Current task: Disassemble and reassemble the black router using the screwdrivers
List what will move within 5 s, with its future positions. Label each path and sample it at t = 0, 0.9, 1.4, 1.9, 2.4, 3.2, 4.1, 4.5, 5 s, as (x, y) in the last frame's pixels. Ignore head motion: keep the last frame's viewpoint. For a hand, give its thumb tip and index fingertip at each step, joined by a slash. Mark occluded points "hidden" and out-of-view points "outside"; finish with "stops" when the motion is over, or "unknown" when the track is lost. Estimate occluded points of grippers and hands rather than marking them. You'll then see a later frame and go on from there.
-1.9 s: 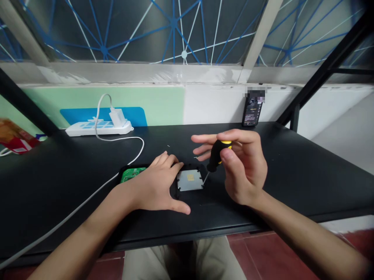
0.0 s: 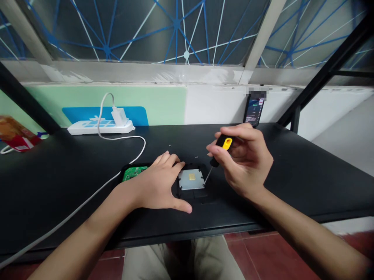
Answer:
right hand: (210, 151)/(223, 131) (227, 148)/(223, 132) (234, 146)/(228, 134) (227, 148)/(224, 126) (215, 149)/(225, 126) (233, 147)/(227, 131) (227, 144)/(227, 124) (213, 149)/(224, 131) (208, 152)/(224, 132)

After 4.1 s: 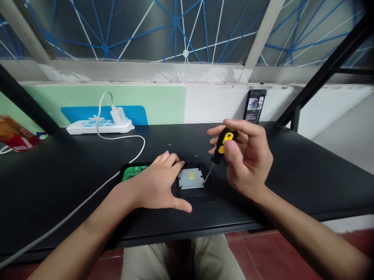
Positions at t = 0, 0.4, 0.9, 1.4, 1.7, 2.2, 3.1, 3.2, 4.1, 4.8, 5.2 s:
black and yellow screwdriver: (218, 155) (218, 157) (220, 156) (219, 156) (219, 155) (218, 153) (210, 142) (210, 142) (208, 149) (190, 149) (189, 149)
left hand: (193, 210)/(186, 164) (193, 211)/(186, 164) (193, 210)/(185, 163) (192, 210)/(186, 164) (193, 211)/(185, 164) (193, 210)/(186, 164) (198, 201)/(190, 163) (198, 200)/(190, 163) (190, 212)/(186, 170) stops
right hand: (227, 143)/(227, 123) (212, 148)/(224, 129) (207, 151)/(223, 131) (213, 153)/(224, 129) (234, 142)/(227, 121) (214, 145)/(231, 114) (209, 138)/(227, 126) (209, 137)/(226, 125) (205, 142)/(222, 117) (182, 147)/(195, 118) (181, 151)/(194, 121)

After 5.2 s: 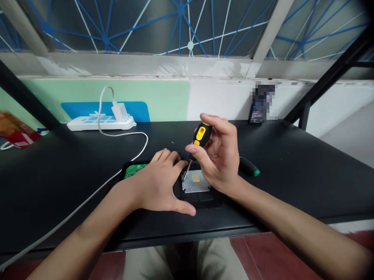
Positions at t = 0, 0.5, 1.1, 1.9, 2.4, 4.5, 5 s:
right hand: (187, 150)/(202, 117) (196, 149)/(194, 119) (191, 150)/(188, 126) (187, 147)/(190, 125) (185, 152)/(192, 130) (192, 147)/(194, 124) (189, 151)/(193, 127)

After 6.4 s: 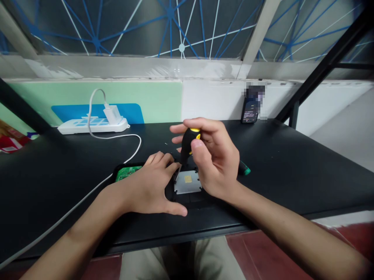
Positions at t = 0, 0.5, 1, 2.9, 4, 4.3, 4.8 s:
black and yellow screwdriver: (185, 154) (184, 153) (184, 153) (182, 152) (205, 128) stops
right hand: (193, 143)/(184, 126) (192, 143)/(184, 125) (189, 145)/(183, 125) (177, 156)/(177, 125) (215, 116)/(219, 100) (211, 118)/(216, 103) (212, 117)/(217, 102)

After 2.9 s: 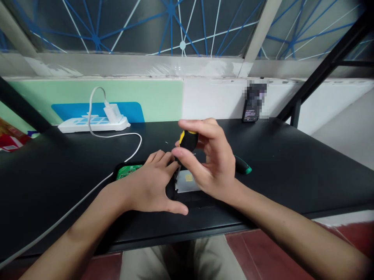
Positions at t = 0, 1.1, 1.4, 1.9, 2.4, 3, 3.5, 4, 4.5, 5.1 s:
black and yellow screwdriver: (183, 150) (206, 127) (204, 128) (204, 128) (204, 129) (217, 130) (213, 155) (213, 156) (216, 146) hidden
notched metal plate with yellow pad: (188, 180) (188, 180) (188, 180) (188, 180) (188, 180) (188, 180) (188, 180) (188, 180) (186, 177) (188, 166)
right hand: (178, 155)/(178, 123) (217, 114)/(221, 98) (212, 116)/(217, 101) (213, 115)/(218, 100) (211, 116)/(218, 101) (216, 112)/(219, 95) (203, 142)/(205, 136) (198, 136)/(203, 136) (191, 196)/(187, 169) (193, 178)/(189, 158)

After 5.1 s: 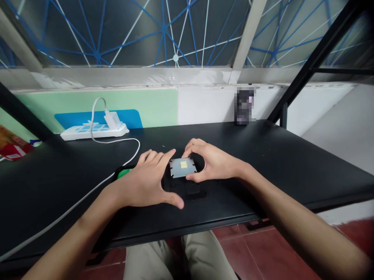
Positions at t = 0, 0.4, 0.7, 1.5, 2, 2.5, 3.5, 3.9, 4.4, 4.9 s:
notched metal plate with yellow pad: (183, 167) (180, 156) (179, 156) (180, 156) (179, 156) (176, 151) (178, 157) (178, 155) (178, 156) (179, 159)
left hand: (183, 202)/(176, 151) (177, 167)/(174, 143) (174, 164)/(173, 146) (175, 163)/(175, 145) (173, 164)/(172, 147) (178, 162)/(173, 142) (179, 168)/(177, 145) (174, 165)/(173, 147) (173, 165)/(171, 150) (172, 167)/(173, 150)
right hand: (189, 178)/(184, 160) (186, 168)/(182, 147) (184, 167)/(180, 145) (186, 169)/(184, 143) (182, 174)/(181, 145) (178, 183)/(178, 139) (180, 171)/(179, 149) (182, 167)/(183, 146) (184, 168)/(183, 146) (181, 173)/(182, 148)

